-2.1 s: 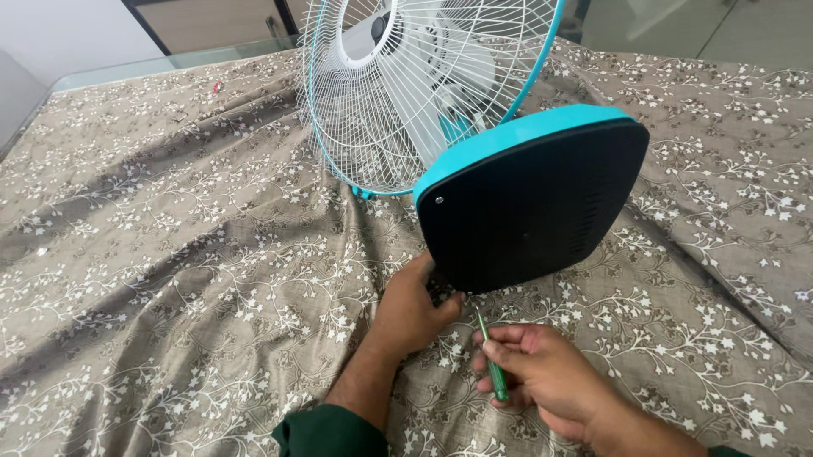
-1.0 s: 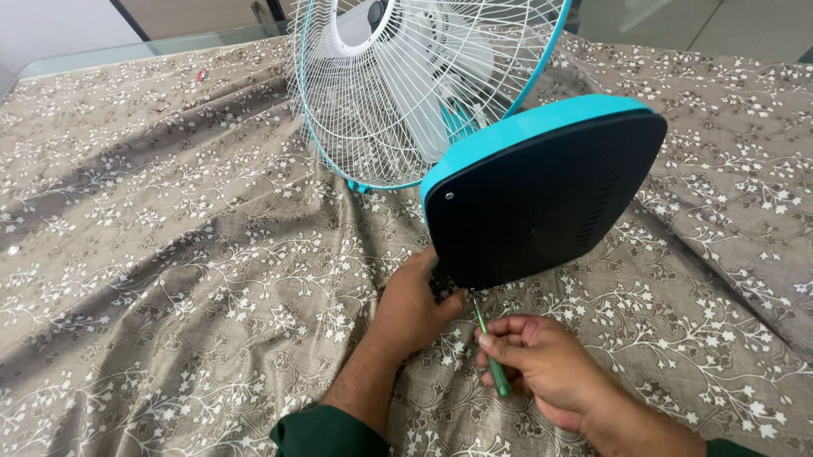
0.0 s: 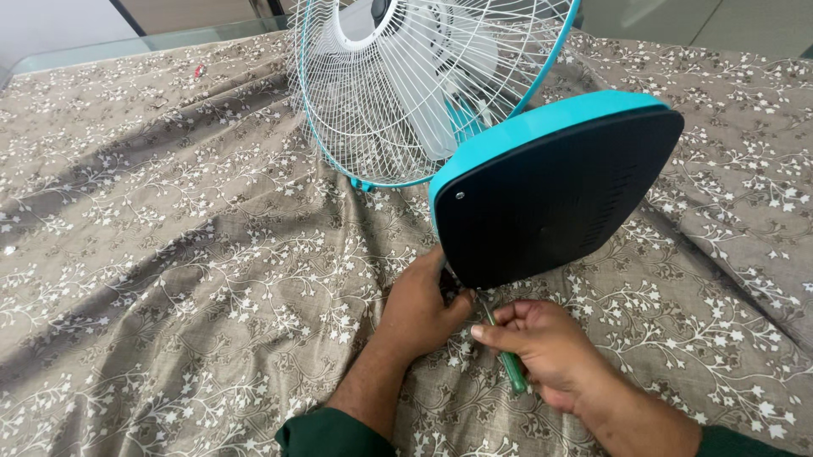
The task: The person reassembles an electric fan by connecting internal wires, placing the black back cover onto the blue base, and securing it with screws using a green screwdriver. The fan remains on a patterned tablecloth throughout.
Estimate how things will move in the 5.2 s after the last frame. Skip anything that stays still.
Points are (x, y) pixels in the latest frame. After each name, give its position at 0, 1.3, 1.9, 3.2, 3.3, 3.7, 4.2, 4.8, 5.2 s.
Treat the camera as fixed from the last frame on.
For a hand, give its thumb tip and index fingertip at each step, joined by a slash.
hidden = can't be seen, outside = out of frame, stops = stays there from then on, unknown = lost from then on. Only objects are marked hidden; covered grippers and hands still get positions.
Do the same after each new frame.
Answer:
green screwdriver: (504, 354) (498, 338) (505, 328) (568, 302) (569, 302) (567, 306) (578, 315) (516, 274) (490, 271)
left hand: (466, 295)/(459, 250) (496, 311)/(454, 273) (490, 319)/(457, 284) (481, 301)/(473, 294) (483, 298)/(472, 295) (485, 306)/(473, 302) (415, 294)/(395, 261) (470, 220)/(458, 183) (462, 214)/(455, 178)
right hand: (478, 327)/(488, 324) (497, 358)/(508, 337) (528, 339)/(521, 341) (589, 312)/(592, 302) (588, 313)/(591, 305) (585, 316)/(588, 308) (603, 336)/(587, 309) (544, 321)/(523, 310) (508, 315)/(494, 309)

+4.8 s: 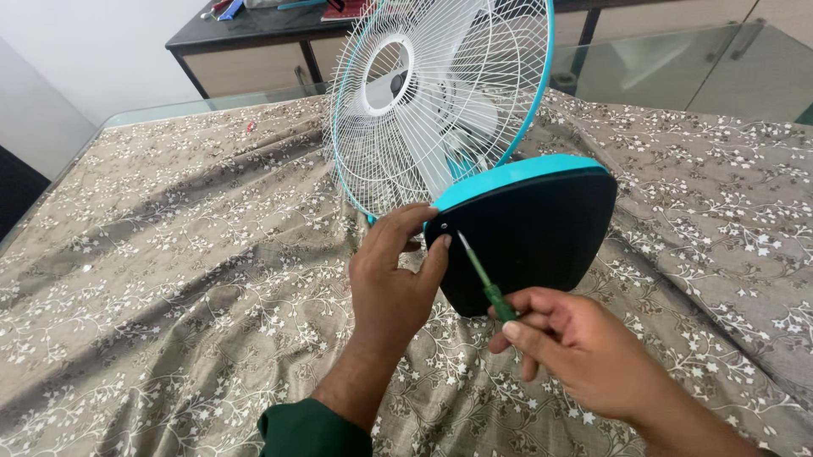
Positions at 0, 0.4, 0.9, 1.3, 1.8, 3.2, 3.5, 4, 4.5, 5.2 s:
green screwdriver: (489, 287) (467, 283) (471, 283) (492, 270) (476, 270) (435, 271) (428, 276) (446, 260) (462, 266) (617, 246)
left hand: (445, 238)/(434, 209) (439, 233)/(433, 206) (440, 234)/(432, 206) (437, 232)/(431, 209) (447, 240)/(438, 207) (438, 230)/(448, 250) (429, 231)/(456, 238) (438, 230)/(456, 245) (453, 245)/(481, 257) (447, 224)/(437, 214)
right hand: (510, 325)/(497, 318) (480, 319)/(472, 316) (473, 323)/(489, 321) (485, 287)/(507, 283) (466, 297)/(479, 290) (440, 327)/(413, 307) (423, 339)/(415, 328) (445, 341)/(428, 321) (468, 327)/(458, 316) (561, 248)/(599, 230)

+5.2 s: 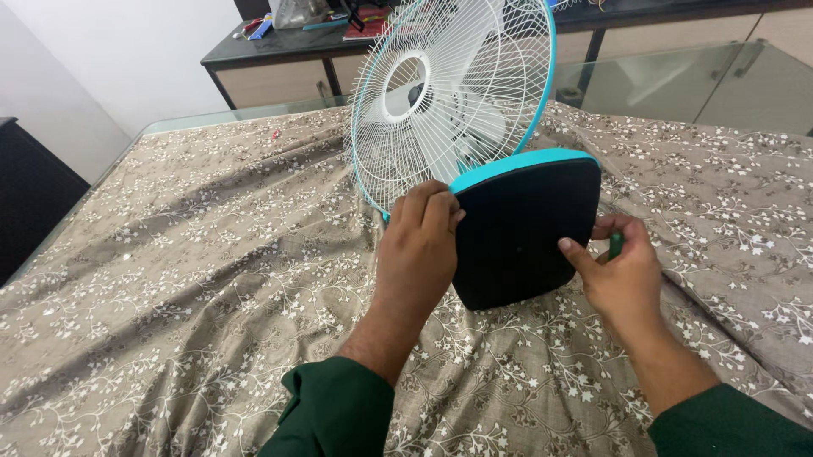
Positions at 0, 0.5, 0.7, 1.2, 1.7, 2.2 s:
green screwdriver: (616, 242) (617, 241) (617, 238) (625, 224) (626, 225) (626, 236)
left hand: (462, 211)/(454, 201) (459, 204)/(457, 200) (465, 202)/(458, 202) (448, 222)/(468, 205) (455, 213)/(460, 193) (454, 206)/(443, 205)
right hand: (564, 243)/(600, 229) (569, 242)/(597, 235) (573, 240)/(603, 235) (585, 227)/(608, 223) stops

